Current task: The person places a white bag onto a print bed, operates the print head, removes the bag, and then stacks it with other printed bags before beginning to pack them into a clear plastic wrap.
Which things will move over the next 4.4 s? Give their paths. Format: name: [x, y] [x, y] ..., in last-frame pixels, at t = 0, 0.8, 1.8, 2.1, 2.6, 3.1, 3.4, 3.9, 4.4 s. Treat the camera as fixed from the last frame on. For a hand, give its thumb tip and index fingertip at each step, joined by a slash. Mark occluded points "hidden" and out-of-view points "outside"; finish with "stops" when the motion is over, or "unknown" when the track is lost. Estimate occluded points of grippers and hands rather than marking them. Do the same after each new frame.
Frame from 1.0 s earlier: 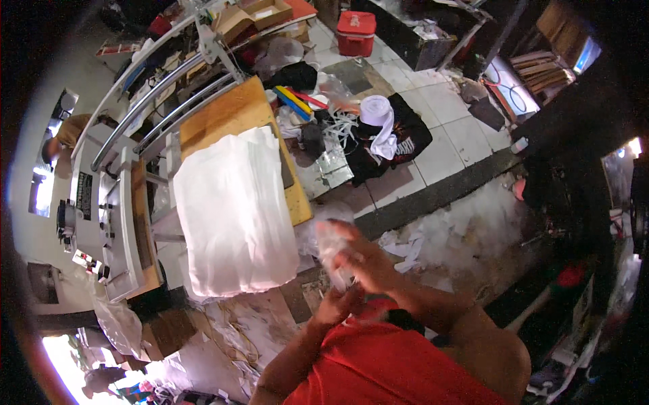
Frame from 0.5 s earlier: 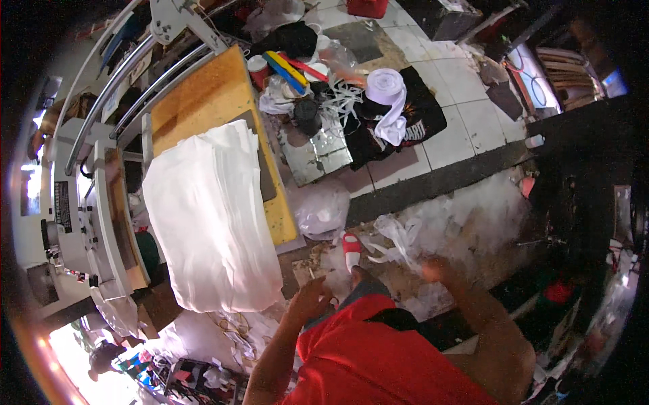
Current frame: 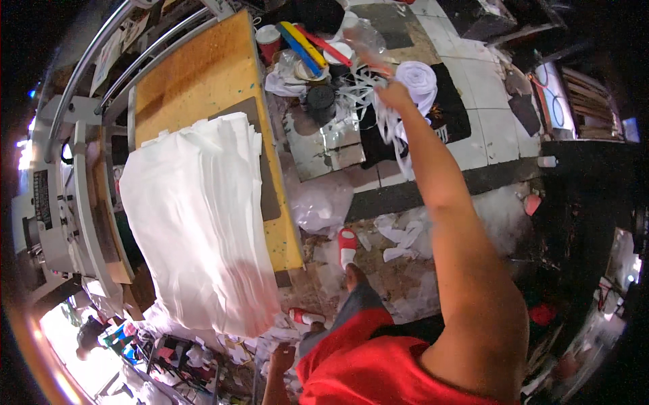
bunch of white fabric strips: [390, 127] [365, 106] stops
stack of white fabric bags: [201, 225] [201, 225] [205, 233] [212, 226] [214, 233] [210, 244] [208, 246] [213, 230] [211, 226]
left hand: [294, 346]/[289, 341] [287, 349]/[285, 346] [222, 331]/[205, 318] [230, 316]/[232, 301] [232, 322]/[219, 307] [225, 328]/[214, 309] [222, 325]/[212, 307] [226, 317]/[215, 302] [221, 314]/[216, 297]
right hand: [373, 94]/[383, 96] [374, 155]/[373, 156] [198, 152]/[207, 99] [206, 152]/[217, 109] [261, 97]/[254, 96] [251, 104]/[242, 106] [225, 147]/[228, 138] [247, 127]/[257, 108] [220, 132]/[252, 118]

